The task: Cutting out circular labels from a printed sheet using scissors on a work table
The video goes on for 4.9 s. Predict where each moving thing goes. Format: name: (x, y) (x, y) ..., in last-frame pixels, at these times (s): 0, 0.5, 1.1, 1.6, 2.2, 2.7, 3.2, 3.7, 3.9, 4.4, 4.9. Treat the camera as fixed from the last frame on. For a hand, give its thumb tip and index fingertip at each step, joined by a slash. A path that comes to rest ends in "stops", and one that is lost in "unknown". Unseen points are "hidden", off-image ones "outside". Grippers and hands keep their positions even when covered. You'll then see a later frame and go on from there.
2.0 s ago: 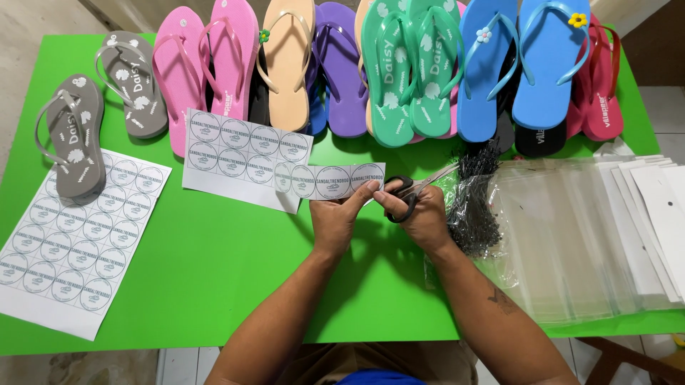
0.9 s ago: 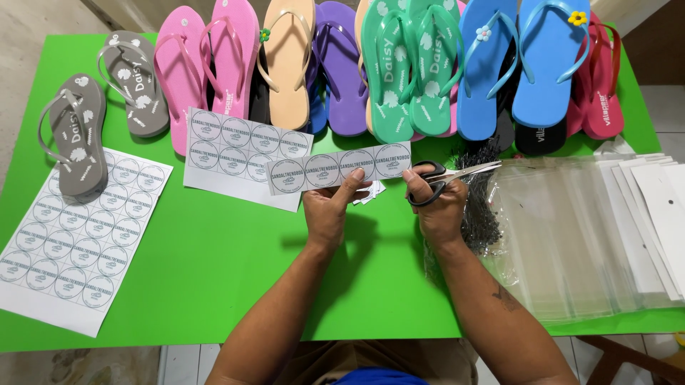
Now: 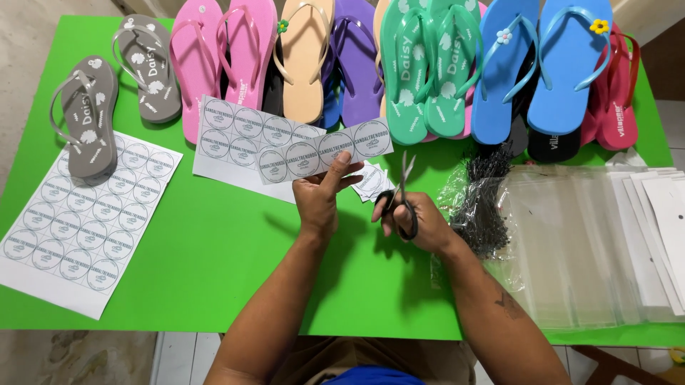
black-handled scissors: (400, 195) (386, 207) stops
strip of printed circular labels: (326, 152) (354, 163) (354, 165) (354, 165) (354, 164) (352, 163) stops
left hand: (349, 155)/(347, 154) (376, 172)/(369, 166) (376, 176)/(371, 172) (376, 176)/(371, 172) (377, 174)/(372, 169) (375, 172)/(370, 167) (378, 171)/(372, 166) stops
right hand: (396, 207)/(375, 215) (369, 218)/(374, 235) (370, 212)/(377, 234) (370, 212)/(379, 235) (370, 211)/(377, 237) (370, 212)/(377, 237) (369, 212)/(376, 237) stops

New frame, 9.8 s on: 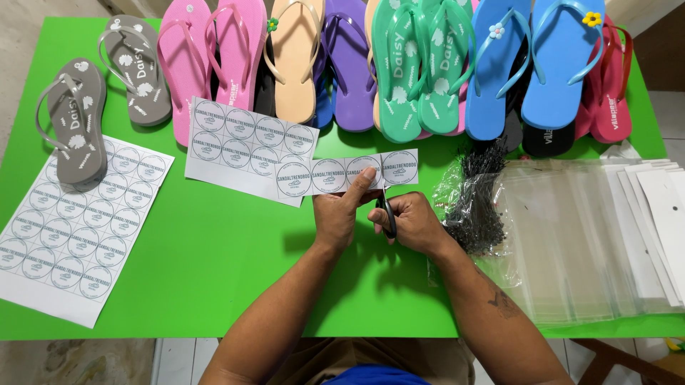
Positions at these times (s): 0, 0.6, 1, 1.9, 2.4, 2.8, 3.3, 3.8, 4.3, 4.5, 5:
black-handled scissors: (385, 200) (385, 199) (385, 200) (384, 199) (383, 199) (403, 189) (431, 180) (457, 175) (458, 176) (421, 182) (379, 211)
strip of printed circular labels: (347, 173) (347, 173) (348, 174) (347, 175) (343, 177) (306, 182) (343, 173) (362, 163) (363, 164) (335, 149) (356, 160)
left hand: (373, 173)/(362, 163) (373, 172)/(361, 161) (376, 173)/(363, 161) (375, 174)/(362, 163) (373, 173)/(357, 164) (350, 181)/(340, 180) (377, 173)/(371, 185) (364, 169)/(361, 183) (370, 167)/(366, 179) (342, 154)/(339, 163) (363, 171)/(356, 167)
right hand: (365, 211)/(376, 232) (367, 212)/(377, 233) (367, 212)/(377, 231) (367, 210)/(377, 232) (366, 209)/(380, 236) (406, 181)/(381, 217) (388, 184)/(403, 173) (410, 167)/(430, 158) (414, 166)/(429, 159) (416, 185)/(390, 194) (366, 222)/(366, 234)

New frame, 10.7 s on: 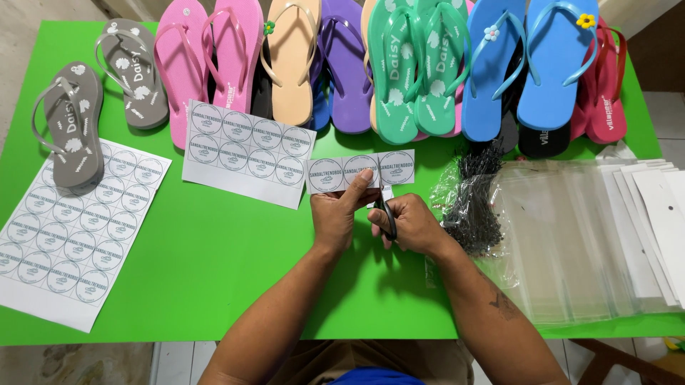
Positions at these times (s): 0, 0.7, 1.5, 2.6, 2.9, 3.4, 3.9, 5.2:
strip of printed circular labels: (361, 171) (360, 171) (358, 170) (359, 171) (362, 173) (363, 174) (361, 173) (343, 178)

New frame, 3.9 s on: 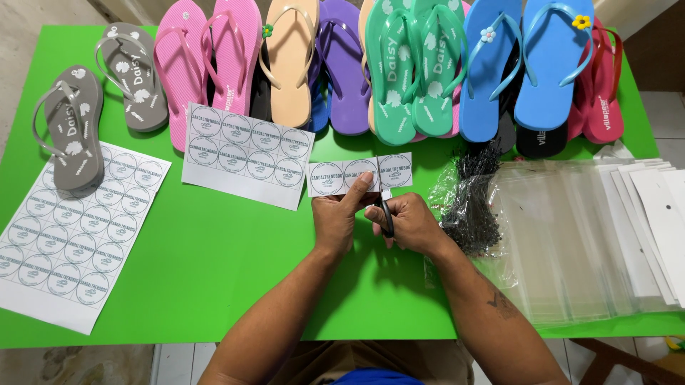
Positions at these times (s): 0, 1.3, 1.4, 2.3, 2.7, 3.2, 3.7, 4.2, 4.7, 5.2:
black-handled scissors: (382, 199) (377, 200) (380, 201) (433, 180) (444, 176) (379, 213) (383, 210) stops
strip of printed circular labels: (360, 174) (342, 179) (332, 180) (365, 167) (370, 164) (346, 148) (374, 167) stops
left hand: (373, 177)/(365, 175) (365, 176)/(356, 174) (361, 172)/(355, 173) (362, 170)/(359, 174) (364, 171)/(360, 174) (338, 158)/(337, 163) (367, 173)/(363, 178) stops
right hand: (364, 208)/(376, 233) (361, 206)/(374, 235) (369, 200)/(375, 236) (390, 179)/(403, 167) (404, 170)/(417, 161) (376, 216)/(366, 240) (367, 213)/(380, 236) (364, 216)/(375, 238) stops

